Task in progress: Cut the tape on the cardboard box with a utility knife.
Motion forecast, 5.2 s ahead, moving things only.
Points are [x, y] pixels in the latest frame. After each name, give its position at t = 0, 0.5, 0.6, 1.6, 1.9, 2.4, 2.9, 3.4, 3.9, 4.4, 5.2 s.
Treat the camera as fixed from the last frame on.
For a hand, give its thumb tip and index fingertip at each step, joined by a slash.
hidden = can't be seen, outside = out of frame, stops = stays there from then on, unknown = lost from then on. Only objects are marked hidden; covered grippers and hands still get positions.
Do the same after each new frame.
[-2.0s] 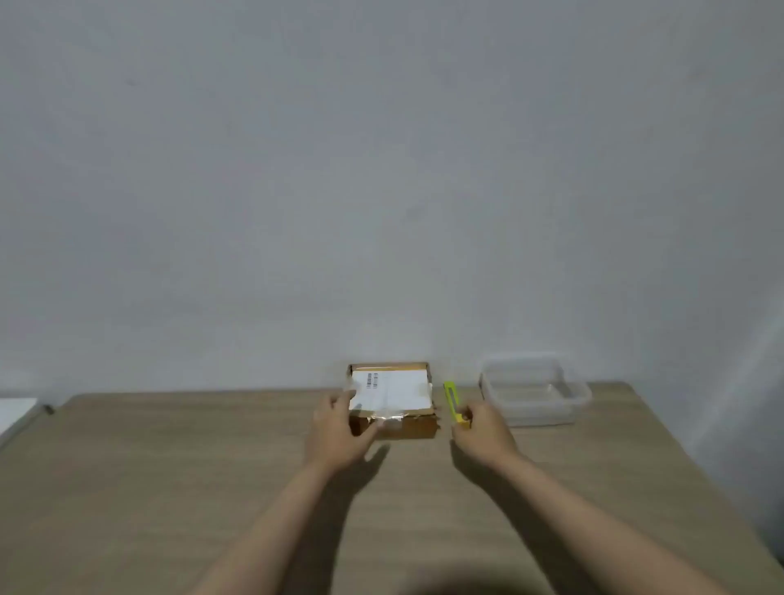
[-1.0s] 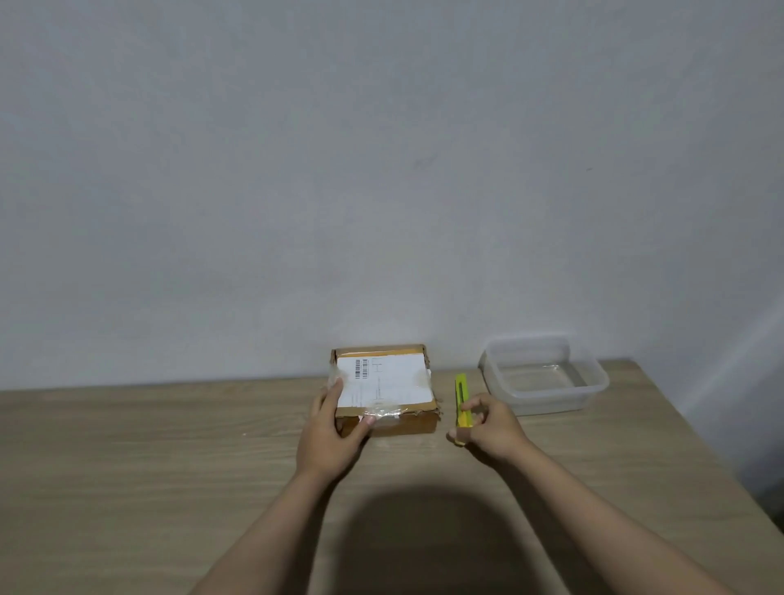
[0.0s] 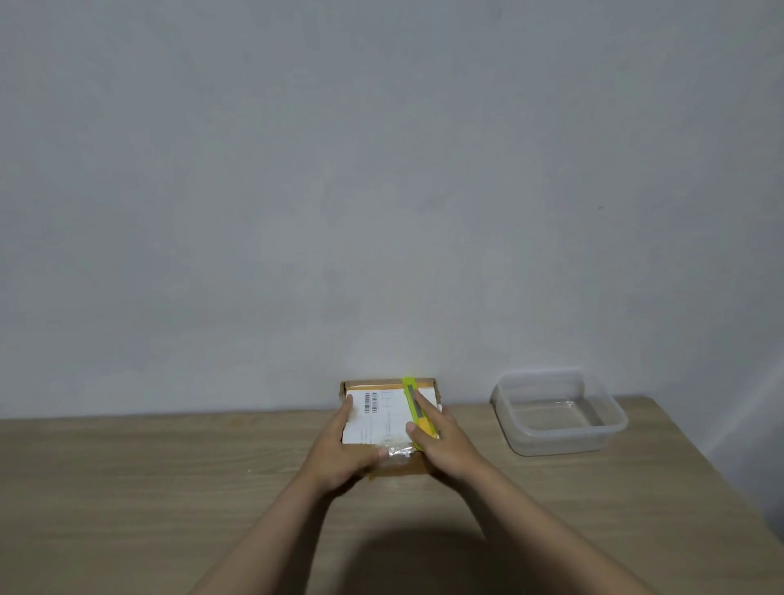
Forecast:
cardboard box with white label: [391, 424] [414, 511] [421, 558] outside stops
yellow-green utility knife: [418, 409] [454, 488] [465, 531] outside outside outside outside outside outside outside outside
left hand: [384, 459]/[354, 401] [411, 569]/[368, 472] outside/[367, 510] outside/[366, 579] outside/[366, 578] stops
right hand: [405, 423]/[409, 385] [439, 514]/[445, 456] [448, 560]/[454, 493] outside/[544, 585] outside outside outside outside outside outside outside

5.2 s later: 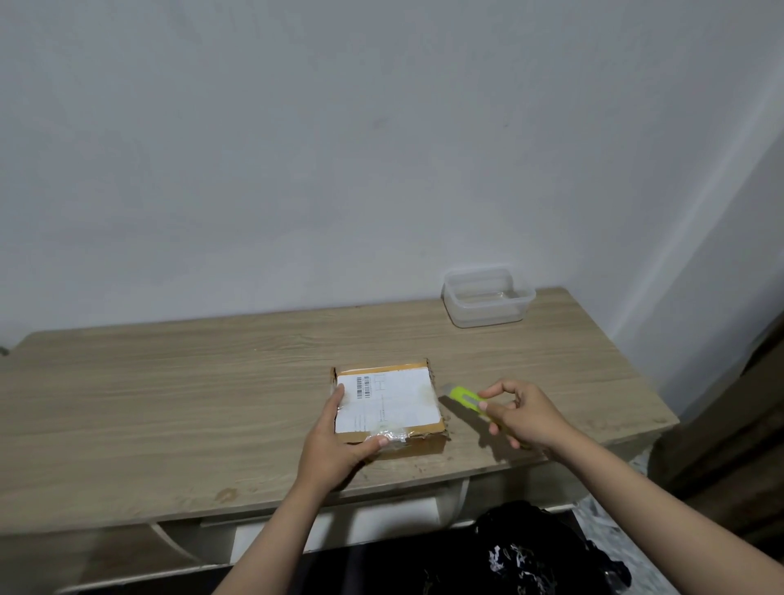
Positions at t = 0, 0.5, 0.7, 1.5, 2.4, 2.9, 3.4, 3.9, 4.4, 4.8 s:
yellow-green utility knife: [475, 404] [466, 412] [471, 417] [472, 418] [464, 409] [459, 406] [459, 406] [462, 413] [463, 423] [466, 441]
left hand: [386, 442]/[344, 386] [386, 441]/[343, 386] [388, 439]/[341, 387] [365, 438]/[350, 386] [403, 474]/[367, 403] stops
right hand: [478, 403]/[479, 398] [467, 412]/[468, 408] [474, 415]/[475, 412] [479, 423]/[476, 416] [472, 413]/[465, 402] [468, 409]/[459, 400] [470, 405]/[460, 397] [473, 415]/[465, 409] [474, 423]/[467, 417] [475, 442]/[468, 436]

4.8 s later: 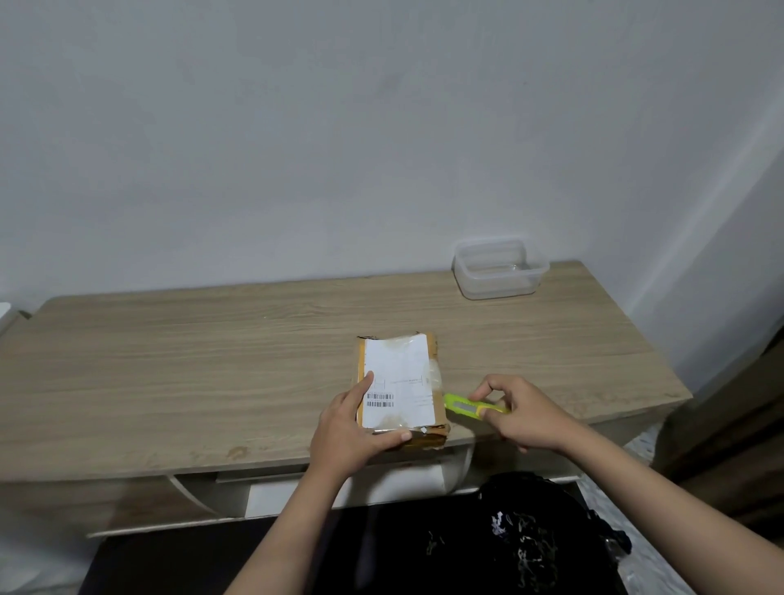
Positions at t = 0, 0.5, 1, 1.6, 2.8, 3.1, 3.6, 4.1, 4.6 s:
cardboard box with white label: [401, 389] [403, 389] [404, 388] [416, 392] [412, 382] [413, 382] [413, 382] [404, 381] [382, 367]
yellow-green utility knife: [472, 409] [494, 392] [496, 396] [502, 383] [477, 374] [476, 376] [488, 401] [510, 391] [485, 376]
left hand: [409, 433]/[371, 372] [388, 398]/[376, 383] [381, 401]/[370, 360] [421, 436]/[373, 358] [426, 417]/[370, 359] [428, 417]/[369, 360] [427, 417]/[368, 361] [410, 415]/[364, 353] [382, 389]/[335, 371]
right hand: [480, 409]/[474, 403] [507, 398]/[499, 389] [508, 404]/[499, 392] [510, 393]/[500, 380] [486, 381]/[479, 372] [490, 387]/[482, 375] [501, 413]/[488, 399] [520, 400]/[506, 381] [496, 393]/[484, 367]

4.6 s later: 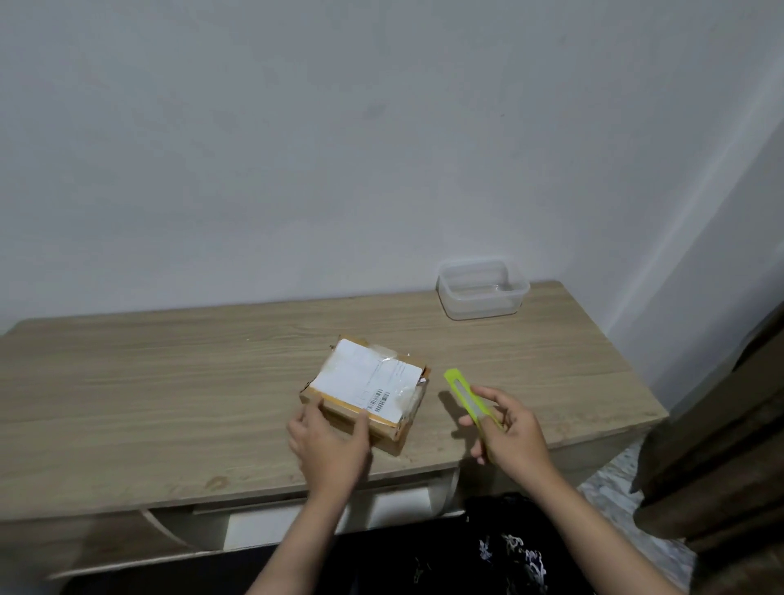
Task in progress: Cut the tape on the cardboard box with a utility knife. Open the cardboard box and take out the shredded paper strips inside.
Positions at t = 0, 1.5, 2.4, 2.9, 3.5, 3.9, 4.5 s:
cardboard box with white label: [366, 390] [337, 334] [340, 336] [344, 386] [335, 402] [338, 390] [342, 393]
yellow-green utility knife: [469, 399] [426, 330] [409, 309] stops
left hand: [366, 413]/[319, 395] [326, 364]/[294, 336] [315, 373]/[298, 338] [322, 433]/[299, 376] [320, 441]/[295, 385] [318, 435]/[293, 383] [318, 428]/[299, 374]
right hand: [479, 416]/[468, 389] [421, 330]/[429, 324] [384, 337]/[386, 320] [379, 400]/[384, 380] [381, 342]/[383, 334] [366, 336]/[384, 298] [363, 350]/[383, 314]

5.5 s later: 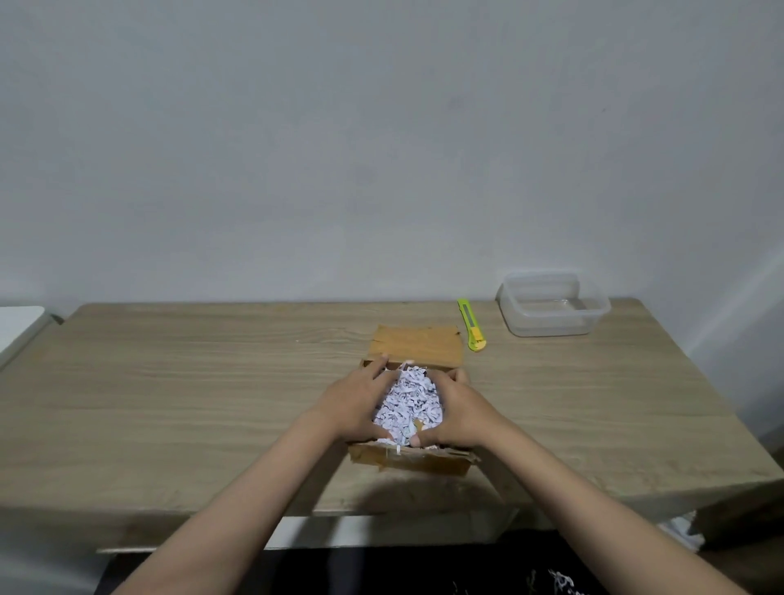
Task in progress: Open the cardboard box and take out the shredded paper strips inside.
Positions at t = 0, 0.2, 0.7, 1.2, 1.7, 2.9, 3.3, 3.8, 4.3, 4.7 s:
white shredded paper strips: [409, 404] [409, 405] [412, 408] [412, 409] [409, 409] [428, 335] [511, 314] [618, 345] [598, 386] [614, 389]
left hand: [390, 435]/[398, 367] [391, 436]/[398, 372] [392, 439]/[404, 382] [399, 434]/[396, 392] [402, 432]/[395, 396] [417, 368]/[421, 318] [497, 346]/[499, 301] [612, 372]/[606, 331] [598, 414]/[583, 367] [608, 412]/[580, 345]
right hand: [407, 443]/[419, 370] [406, 444]/[416, 376] [409, 445]/[414, 390] [408, 440]/[418, 392] [408, 439]/[412, 392] [427, 370]/[430, 311] [510, 351]/[511, 290] [628, 377]/[607, 320] [603, 410]/[584, 361] [628, 410]/[605, 346]

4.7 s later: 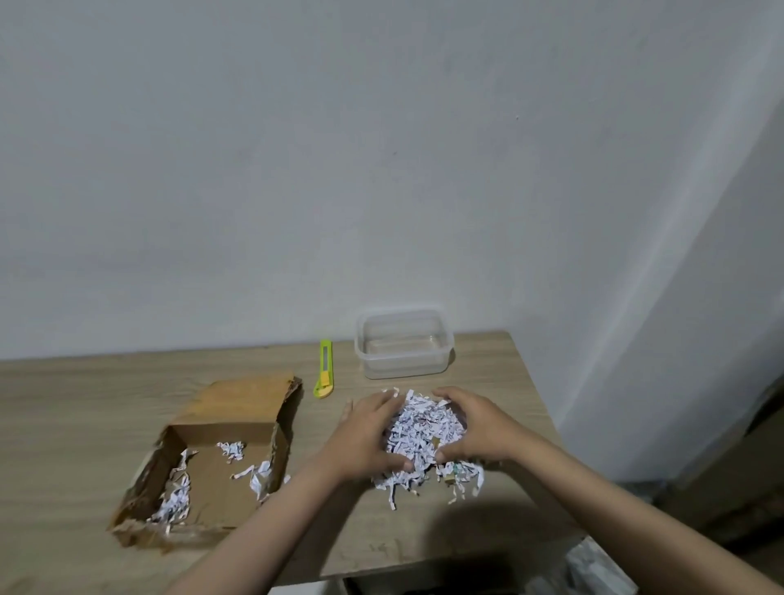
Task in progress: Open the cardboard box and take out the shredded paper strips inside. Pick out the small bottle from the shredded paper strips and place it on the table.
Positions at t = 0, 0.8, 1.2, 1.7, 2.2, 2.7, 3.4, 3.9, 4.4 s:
white shredded paper strips: [424, 437] [401, 439] [401, 442] [388, 440] [396, 447] stops
small green bottle with reddish-brown tube: hidden [403, 445] [403, 445] [403, 445] [384, 446] [388, 435] [439, 382] [479, 396] [484, 385]
left hand: [415, 462]/[403, 388] [384, 481]/[385, 437] [399, 472]/[394, 422] [369, 484]/[364, 438] [370, 481]/[362, 435] [368, 486]/[362, 436] [366, 478]/[352, 431] [368, 474]/[356, 433] [370, 470]/[352, 426]
right hand: [433, 459]/[431, 388] [446, 458]/[442, 445] [438, 442]/[428, 433] [413, 442]/[411, 432] [385, 444]/[379, 437] [391, 426]/[382, 405] [447, 370]/[448, 347] [479, 377]/[477, 363] [482, 366]/[484, 356]

